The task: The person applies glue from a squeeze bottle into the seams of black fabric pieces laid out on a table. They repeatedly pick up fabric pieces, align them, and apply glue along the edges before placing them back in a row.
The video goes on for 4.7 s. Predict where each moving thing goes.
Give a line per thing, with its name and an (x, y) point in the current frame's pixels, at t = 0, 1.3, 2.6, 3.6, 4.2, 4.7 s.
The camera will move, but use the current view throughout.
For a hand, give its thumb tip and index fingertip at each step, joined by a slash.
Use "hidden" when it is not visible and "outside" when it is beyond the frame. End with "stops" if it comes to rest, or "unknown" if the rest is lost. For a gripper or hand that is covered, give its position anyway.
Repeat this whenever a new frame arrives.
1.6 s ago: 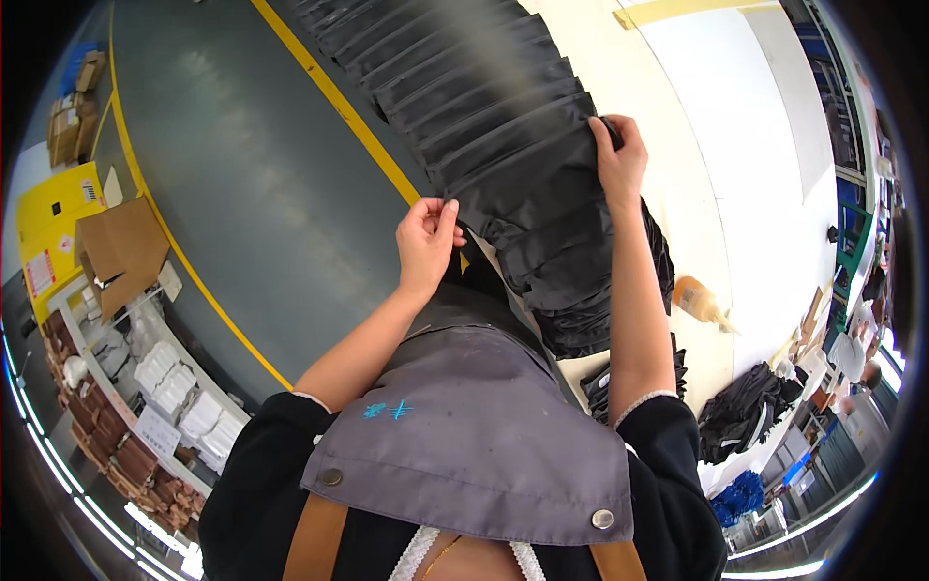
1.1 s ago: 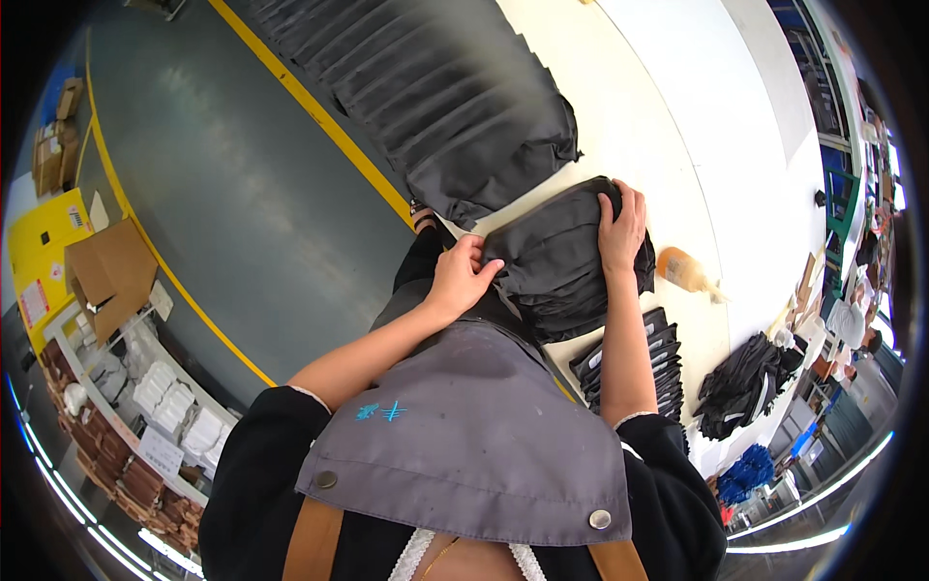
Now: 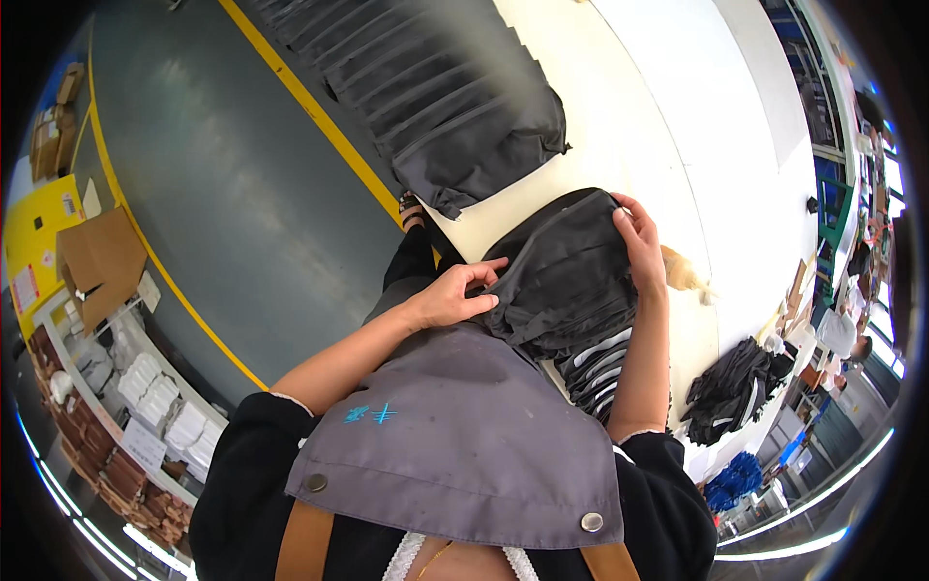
black fabric piece: (563, 259) (611, 279) (602, 278) (521, 225) (499, 202) (499, 202)
left hand: (495, 303)/(489, 297) (532, 280)/(533, 271) (556, 251)/(540, 158) (444, 239)/(444, 241) (463, 273)/(456, 269) (500, 287)/(492, 281)
right hand: (616, 212)/(610, 211) (704, 234)/(710, 206) (658, 243)/(651, 228) (603, 160)/(600, 149) (613, 203)/(628, 194) (649, 257)/(660, 241)

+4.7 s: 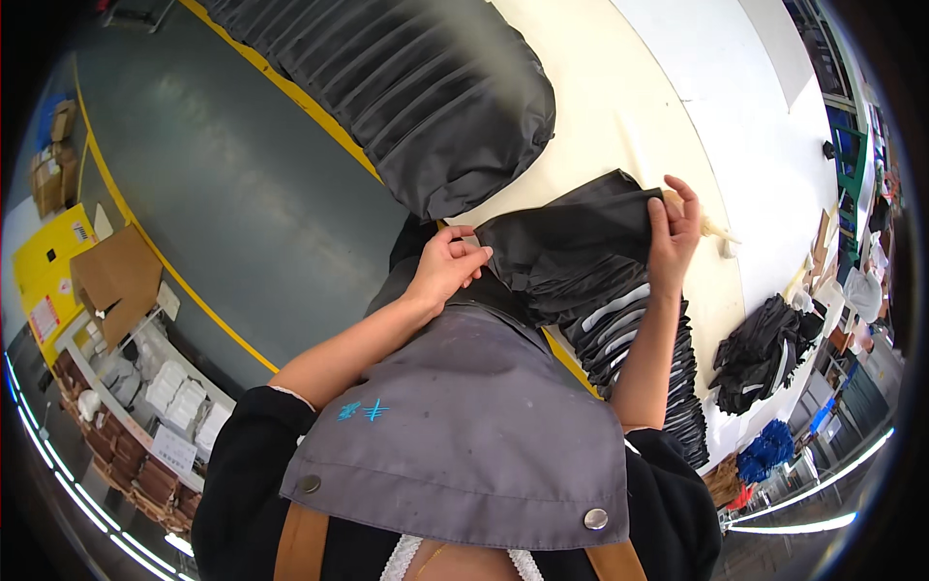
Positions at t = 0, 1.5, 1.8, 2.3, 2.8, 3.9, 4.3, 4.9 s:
black fabric piece: (569, 241) (493, 170) hidden hidden hidden hidden hidden hidden
black fabric piece: hidden (576, 244) (503, 181) (511, 180) (511, 180) hidden hidden hidden
black fabric piece: hidden hidden (556, 252) (570, 246) (603, 276) (520, 197) stops
black fabric piece: hidden hidden hidden hidden hidden (562, 267) (569, 250) (586, 263)
left hand: (489, 248)/(482, 242) (490, 264)/(486, 256) (424, 217)/(410, 216) (457, 236)/(445, 218) (534, 277)/(531, 252) (440, 216)/(433, 202) (466, 228)/(467, 220) (529, 285)/(527, 246)
right hand: (652, 201)/(663, 182) (654, 187)/(650, 182) (588, 114)/(589, 116) (627, 180)/(641, 166) (664, 237)/(664, 235) (599, 157)/(609, 148) (624, 188)/(644, 176) (635, 245)/(647, 225)

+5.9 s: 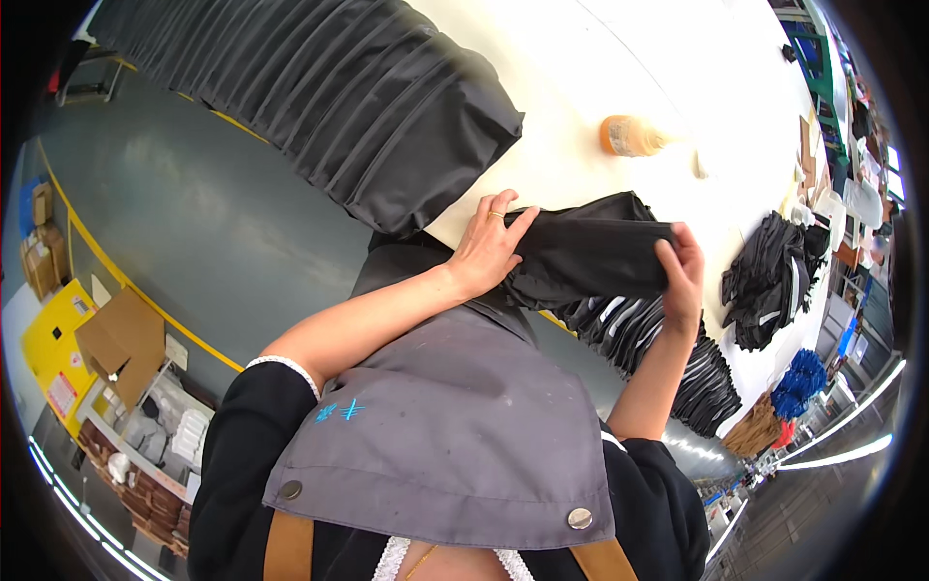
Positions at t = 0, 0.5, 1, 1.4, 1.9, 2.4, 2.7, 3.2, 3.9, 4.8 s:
black fabric piece: (592, 257) (558, 231) (443, 175) (444, 176) (444, 176) (444, 176) hidden hidden hidden hidden
black fabric piece: hidden hidden (526, 241) (561, 233) (590, 255) (548, 263) (471, 191) (461, 183) stops
black fabric piece: hidden hidden hidden hidden hidden hidden (541, 246) (541, 246) (541, 246) (582, 264)
left hand: (514, 256)/(536, 212) (481, 257)/(476, 250) (383, 203)/(363, 218) (439, 259)/(429, 255) (520, 260)/(504, 261) (465, 275)/(457, 281) (400, 227)/(399, 246) (392, 234)/(386, 246) (463, 187)/(386, 144) (515, 262)/(494, 252)
right hand: (659, 242)/(662, 230) (644, 163)/(640, 153) (500, 87)/(511, 71) (624, 196)/(638, 189) (676, 248)/(669, 246) (638, 206)/(630, 204) (549, 101)/(546, 109) (578, 138)/(584, 123) (502, 142)/(528, 96) (636, 231)/(629, 223)

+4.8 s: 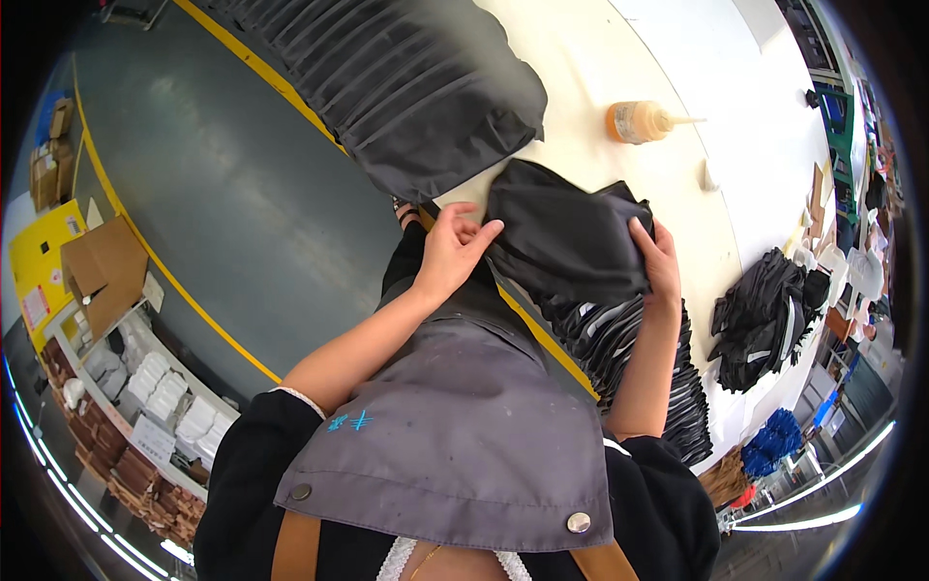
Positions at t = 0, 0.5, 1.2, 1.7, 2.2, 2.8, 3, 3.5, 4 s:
black fabric piece: (569, 240) (579, 246) (614, 274) (565, 240) (523, 226) (512, 213) (486, 177) (463, 158) (475, 146)
black fabric piece: hidden hidden hidden hidden hidden hidden (589, 224) (589, 224) (565, 209)
left hand: (498, 230)/(478, 219) (497, 246)/(492, 249) (520, 266)/(514, 263) (475, 251)/(464, 249) (462, 252)/(466, 233) (423, 226)/(407, 193) (405, 198)/(385, 170) (388, 166)/(374, 138) (465, 206)/(462, 174)
right hand: (631, 221)/(625, 214) (663, 225)/(659, 217) (705, 249)/(696, 246) (642, 190)/(647, 202) (591, 181)/(610, 170) (592, 152)/(590, 141) (575, 121)/(582, 106) (546, 97)/(563, 77) (632, 211)/(644, 210)

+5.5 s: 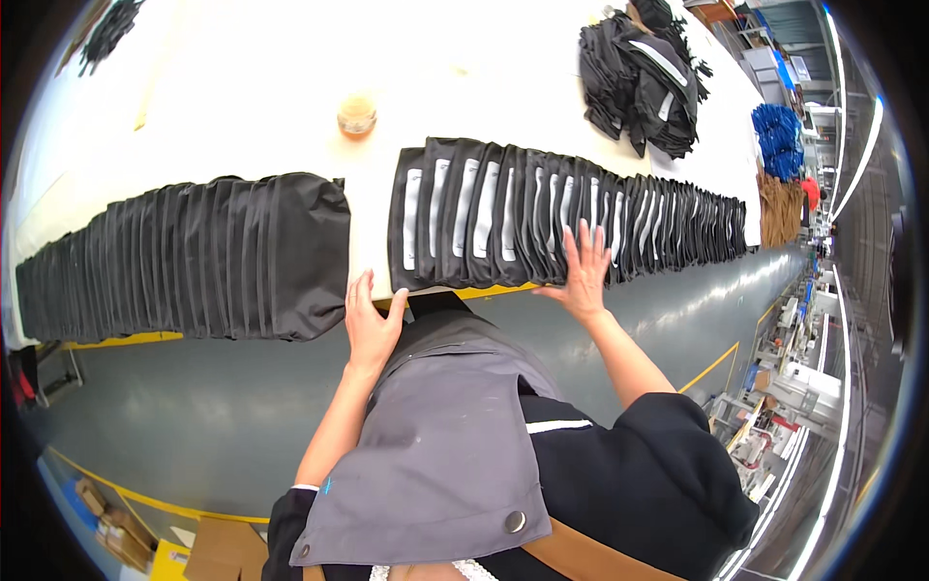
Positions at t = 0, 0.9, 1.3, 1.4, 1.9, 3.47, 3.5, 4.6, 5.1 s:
bunch of black fabric pieces: (486, 215) (631, 221) (510, 165) (500, 158) stops
black fabric piece: hidden hidden hidden (459, 170) (455, 194) (335, 244) (336, 243) (336, 247) hidden
black fabric piece: hidden hidden hidden hidden hidden (456, 226) (456, 226) (482, 192) (348, 252)
left hand: (400, 291)/(366, 269) (559, 201)/(582, 202) (439, 179)/(479, 196) (442, 194)/(466, 203) (423, 247)/(422, 254) (307, 309)/(319, 318) (308, 310)/(319, 319) (477, 231)/(447, 216) (338, 317)/(344, 324)
right hand: (534, 290)/(566, 225) (641, 224)/(621, 211) (599, 144)/(598, 130) (582, 128)/(579, 116) (457, 123)/(452, 120) (343, 108)/(356, 98) (341, 123)/(349, 118) (472, 120)/(470, 122) (334, 150)/(338, 151)

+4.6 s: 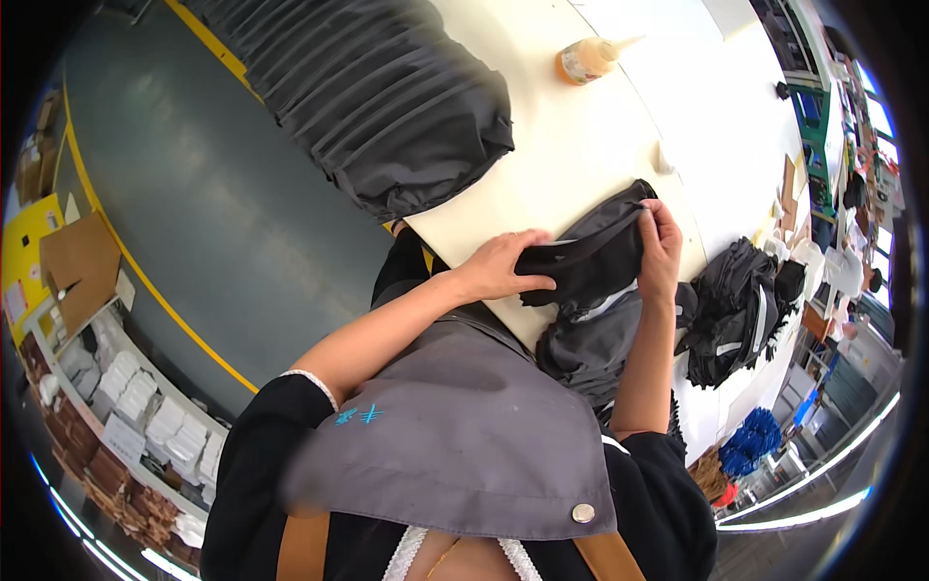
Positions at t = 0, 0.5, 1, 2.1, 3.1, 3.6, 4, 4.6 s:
black fabric piece: (584, 261) (447, 177) (450, 171) hidden hidden hidden hidden hidden
black fabric piece: hidden (601, 230) (591, 242) (450, 193) (460, 185) (460, 185) hidden hidden
black fabric piece: hidden hidden hidden (617, 227) (551, 248) (557, 250) (463, 204) (459, 198)
left hand: (544, 279)/(537, 241) (377, 210)/(375, 219) (359, 198)/(339, 198) (374, 200)/(367, 214) (505, 267)/(510, 244) (494, 268)/(483, 256) (384, 224)/(381, 220) (382, 211)/(344, 191)
right hand: (636, 210)/(632, 209) (532, 100)/(531, 104) (633, 186)/(647, 182) (522, 120)/(533, 116) (625, 254)/(623, 243) (617, 211)/(610, 206) (543, 125)/(544, 131) (523, 124)/(531, 114)

